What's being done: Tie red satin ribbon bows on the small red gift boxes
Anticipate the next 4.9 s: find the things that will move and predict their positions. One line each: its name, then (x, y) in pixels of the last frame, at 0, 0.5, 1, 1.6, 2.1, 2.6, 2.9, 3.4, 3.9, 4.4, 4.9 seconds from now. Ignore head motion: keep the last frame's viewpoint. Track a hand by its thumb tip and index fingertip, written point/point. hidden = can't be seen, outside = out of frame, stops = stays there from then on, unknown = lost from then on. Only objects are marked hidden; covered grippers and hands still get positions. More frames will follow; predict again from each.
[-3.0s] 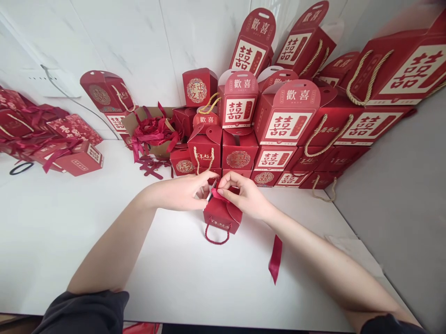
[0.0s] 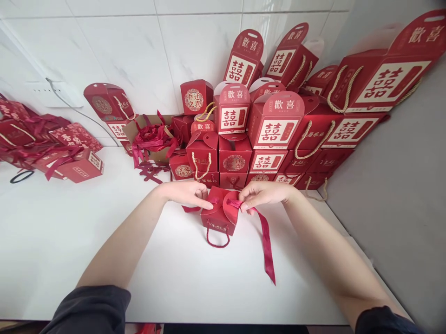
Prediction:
small red gift box with rope handle: (220, 211) (221, 210) (219, 211) (218, 211) (218, 211) (218, 211) (218, 211) (218, 211) (218, 211) (226, 217) (236, 218)
red satin ribbon: (231, 203) (224, 200) (219, 197) (222, 195) (222, 179) (225, 176) (225, 181) (225, 182) (224, 182) (247, 157) (254, 158)
left hand: (213, 208)/(203, 202) (199, 204)/(190, 211) (180, 184)/(171, 195) (219, 147)/(212, 132) (231, 163)/(224, 165) (232, 166)/(220, 166) (237, 172)/(227, 170) (236, 170)/(227, 171) (234, 169)/(223, 156) (217, 215)/(239, 192) (236, 219)/(241, 205)
right hand: (243, 209)/(247, 214) (245, 203)/(249, 209) (266, 179)/(271, 185) (240, 150)/(244, 140) (231, 170)/(236, 142) (230, 162)/(232, 161) (233, 164)/(238, 168) (232, 163)/(239, 167) (233, 163)/(238, 167) (268, 122)/(261, 133) (268, 124)/(269, 137)

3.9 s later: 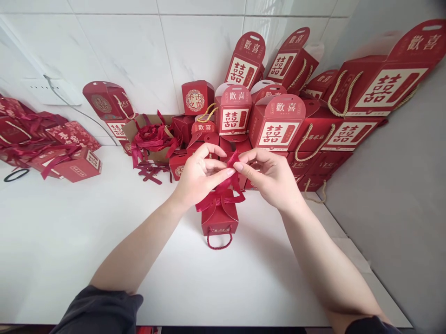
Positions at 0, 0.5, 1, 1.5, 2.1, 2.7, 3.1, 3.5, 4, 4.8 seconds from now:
small red gift box with rope handle: (220, 213) (228, 219) (237, 221) (238, 221) (236, 222) (235, 222) (236, 220) (239, 215) (234, 225) (233, 225)
red satin ribbon: (226, 184) (252, 159) (256, 160) (258, 159) (238, 203) (240, 200) (253, 203) (236, 213) (232, 215) (238, 218)
left hand: (236, 171)/(225, 158) (218, 217)/(240, 194) (237, 222)/(242, 207) (242, 214)/(245, 210) (238, 219)/(239, 217) (239, 219)/(239, 217) (239, 212)/(242, 213) (242, 212)/(234, 221) (238, 217)/(238, 220) (237, 219)/(239, 219)
right hand: (236, 165)/(240, 169) (274, 125)/(265, 136) (273, 127)/(274, 140) (276, 129)/(281, 140) (251, 202)/(247, 206) (243, 196)/(241, 197) (284, 189)/(287, 192) (201, 233)/(199, 245) (239, 201)/(238, 207) (245, 232)/(243, 235)

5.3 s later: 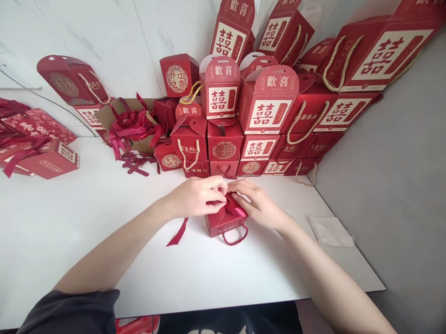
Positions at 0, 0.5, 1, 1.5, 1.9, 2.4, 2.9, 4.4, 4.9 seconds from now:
red satin ribbon: (233, 206) (234, 211) (235, 213) (236, 213) (235, 211) (236, 211) (240, 198) (228, 203) (228, 205)
left hand: (223, 201)/(224, 205) (226, 199)/(229, 200) (226, 202)/(231, 202) (225, 202)/(228, 203) (227, 202)/(228, 205) (226, 203)/(231, 205) (227, 203)/(229, 205) (197, 207)/(204, 203) (201, 203)/(212, 197)
right hand: (235, 196)/(222, 196) (235, 199)/(227, 199) (235, 202)/(230, 202) (240, 201)/(234, 196) (238, 204)/(230, 198) (233, 197)/(233, 196) (264, 187)/(263, 178) (259, 199)/(259, 207) (248, 186)/(255, 199)

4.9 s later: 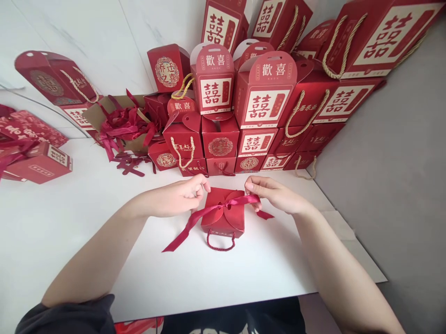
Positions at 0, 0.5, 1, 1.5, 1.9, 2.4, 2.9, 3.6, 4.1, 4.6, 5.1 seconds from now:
left hand: (197, 204)/(208, 197) (215, 202)/(212, 206) (209, 197)/(201, 209) (199, 205)/(199, 210) (198, 214)/(196, 219) (216, 209)/(213, 213) (226, 205)/(228, 201) (226, 202)/(223, 206) (224, 201)/(216, 197) stops
right hand: (246, 184)/(253, 196) (241, 197)/(253, 208) (244, 199)/(259, 207) (243, 199)/(254, 209) (246, 201)/(258, 208) (244, 200)/(253, 207) (240, 203)/(232, 206) (228, 193)/(229, 199) (223, 204)/(222, 190) (225, 197)/(226, 196) (232, 207)/(226, 209)

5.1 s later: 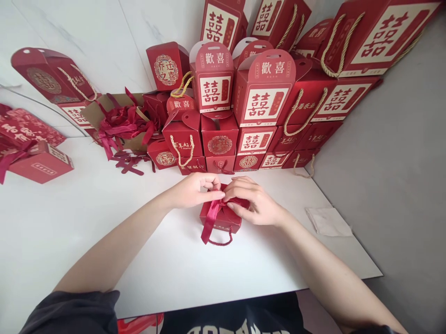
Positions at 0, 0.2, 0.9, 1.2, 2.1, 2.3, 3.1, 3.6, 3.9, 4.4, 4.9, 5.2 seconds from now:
small red gift box with rope handle: (222, 210) (223, 209) (224, 208) (224, 207) (221, 204) (221, 203) stops
red satin ribbon: (218, 202) (218, 202) (218, 195) (217, 197) (220, 195) (219, 195) (222, 191) (222, 192) (223, 192) (223, 192) (226, 194) (222, 207)
left hand: (226, 198)/(219, 196) (223, 202)/(219, 195) (218, 196)/(222, 194) (219, 192)/(224, 197) (220, 196)/(203, 193) (222, 191)/(214, 198) (200, 200)/(192, 197) (206, 186)/(207, 186) (207, 186)/(208, 186) (194, 190)/(204, 183) (221, 197)/(232, 202) (215, 200)/(218, 201)
right hand: (232, 205)/(226, 206) (229, 202)/(227, 204) (229, 199)/(227, 196) (232, 189)/(227, 190) (227, 193)/(225, 195) (228, 194)/(225, 196) (239, 185)/(239, 187) (235, 187)/(233, 191) (234, 187)/(234, 192) (234, 187)/(234, 192) (230, 199)/(223, 181) (227, 206)/(221, 207)

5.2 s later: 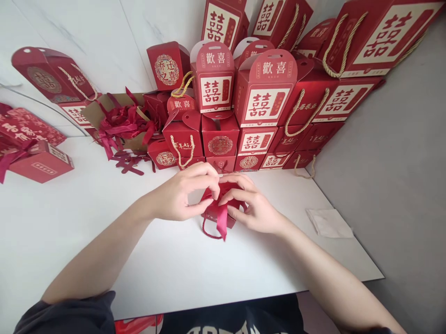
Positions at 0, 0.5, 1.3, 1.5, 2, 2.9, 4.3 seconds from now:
red satin ribbon: (222, 208) (222, 194) stops
left hand: (214, 201)/(218, 202) (210, 194)/(206, 193) (215, 190)/(198, 199) (218, 190)/(199, 199) (222, 202)/(204, 199) (224, 210)/(211, 199) (223, 211)/(207, 198)
right hand: (227, 207)/(221, 208) (241, 201)/(231, 202) (232, 200)/(233, 192) (232, 200)/(229, 194) (234, 188)/(235, 192) (235, 188)/(245, 202) (232, 193)/(233, 196)

